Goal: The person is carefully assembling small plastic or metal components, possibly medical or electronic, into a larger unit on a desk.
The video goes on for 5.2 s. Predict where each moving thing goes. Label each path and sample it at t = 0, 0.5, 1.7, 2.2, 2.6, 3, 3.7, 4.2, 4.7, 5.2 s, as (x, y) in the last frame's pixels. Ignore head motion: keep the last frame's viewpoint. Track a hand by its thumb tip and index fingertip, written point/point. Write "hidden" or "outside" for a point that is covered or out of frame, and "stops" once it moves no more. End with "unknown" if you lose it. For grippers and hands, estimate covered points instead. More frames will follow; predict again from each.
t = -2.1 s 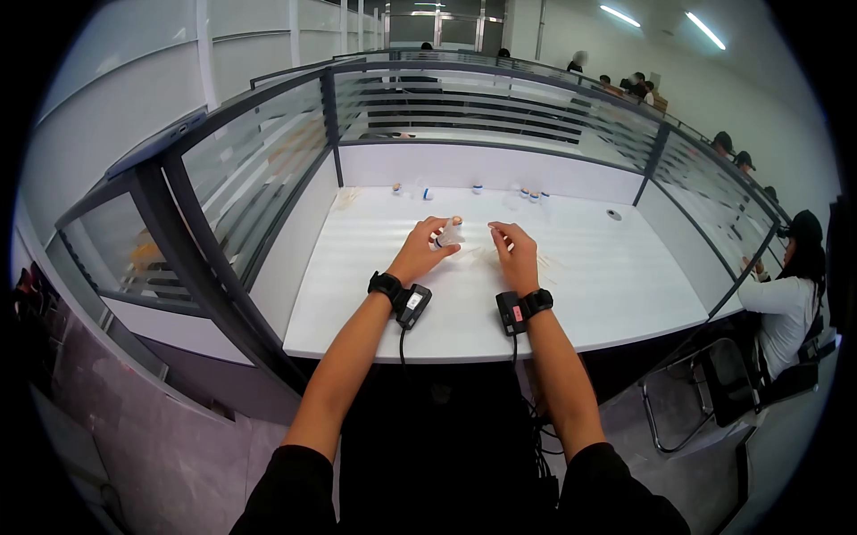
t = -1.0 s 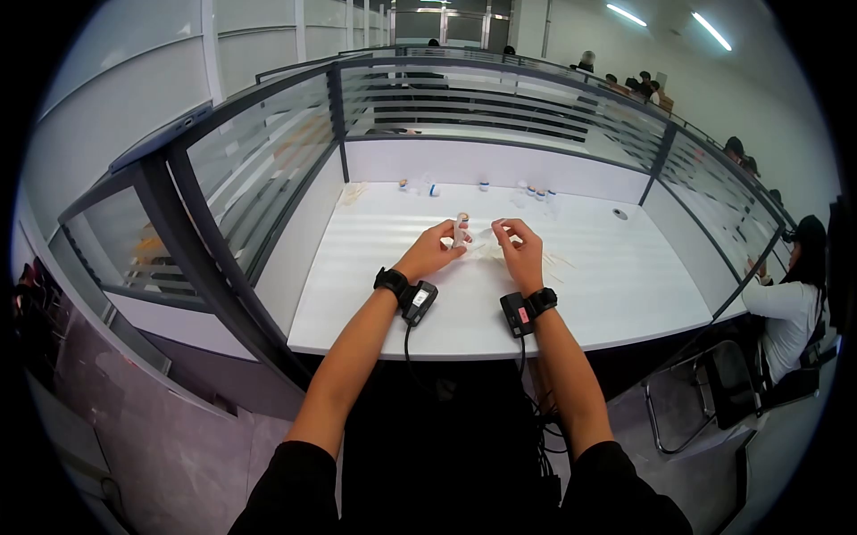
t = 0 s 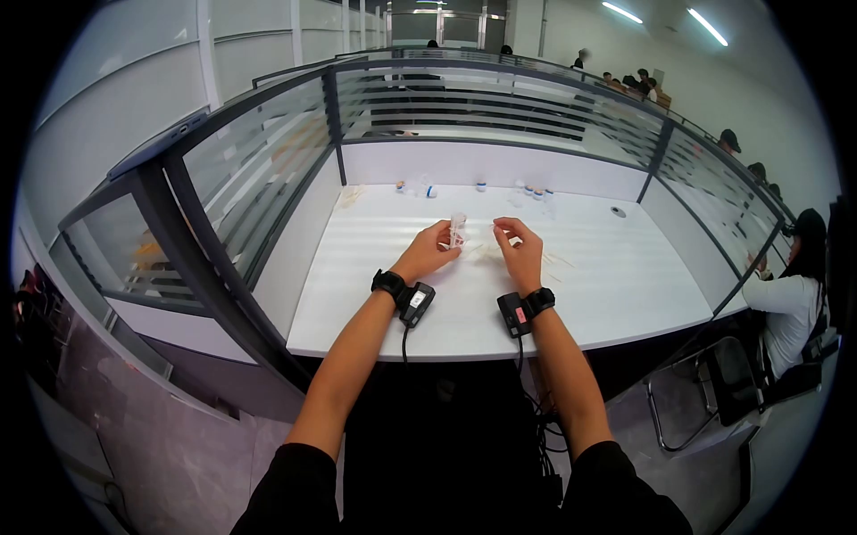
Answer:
right hand: (497, 230)/(496, 222) (499, 228)/(503, 226) (496, 230)/(490, 223) (502, 226)/(499, 226) (498, 226)/(498, 229) (486, 232)/(484, 230) stops

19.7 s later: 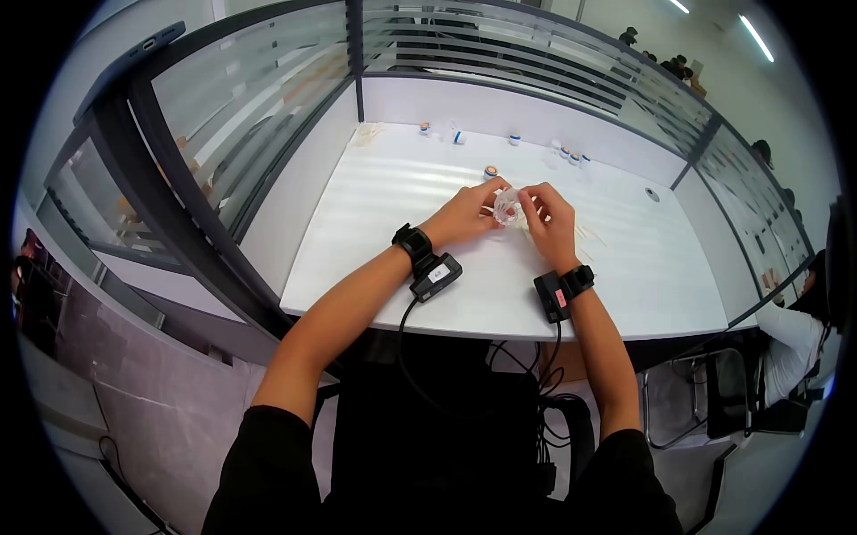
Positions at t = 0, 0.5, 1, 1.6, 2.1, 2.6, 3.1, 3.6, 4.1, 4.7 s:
clear plastic toothpick container: (505, 206) (507, 203) (480, 176) (482, 177) (478, 177) (478, 176) (479, 177) (481, 178) stops
small clear plastic lid: (525, 195) (530, 193) (580, 196) (577, 191) hidden hidden hidden hidden hidden hidden
bunch of wooden toothpicks: (521, 221) (521, 221) (521, 221) (521, 221) (509, 214) (529, 208) (533, 200) stops
left hand: (503, 227)/(511, 199) (503, 222)/(506, 193) (487, 199)/(476, 170) (489, 200)/(477, 172) (487, 196)/(471, 171) (489, 193)/(473, 170) (491, 194)/(474, 171) (490, 196)/(476, 173) stops
right hand: (520, 196)/(523, 198) (530, 190)/(528, 190) (570, 204)/(579, 205) (553, 193)/(558, 186) (491, 239)/(485, 211) (523, 215)/(525, 196) (544, 207)/(537, 198) (538, 196)/(533, 190) (530, 200)/(530, 199) (531, 200)/(530, 199)

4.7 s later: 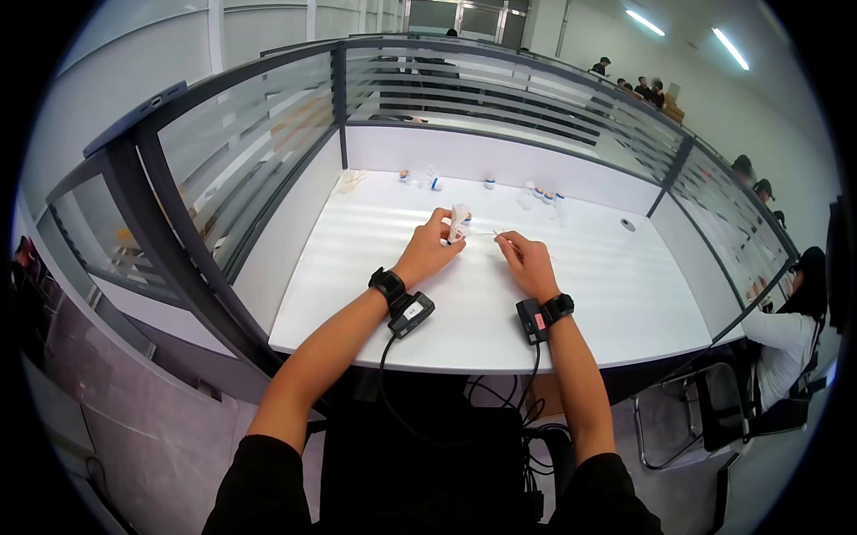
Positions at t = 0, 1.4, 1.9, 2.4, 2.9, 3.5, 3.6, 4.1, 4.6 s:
clear plastic toothpick container: (458, 223) (470, 234) stops
left hand: (465, 241)/(454, 220) (476, 258)/(470, 229) stops

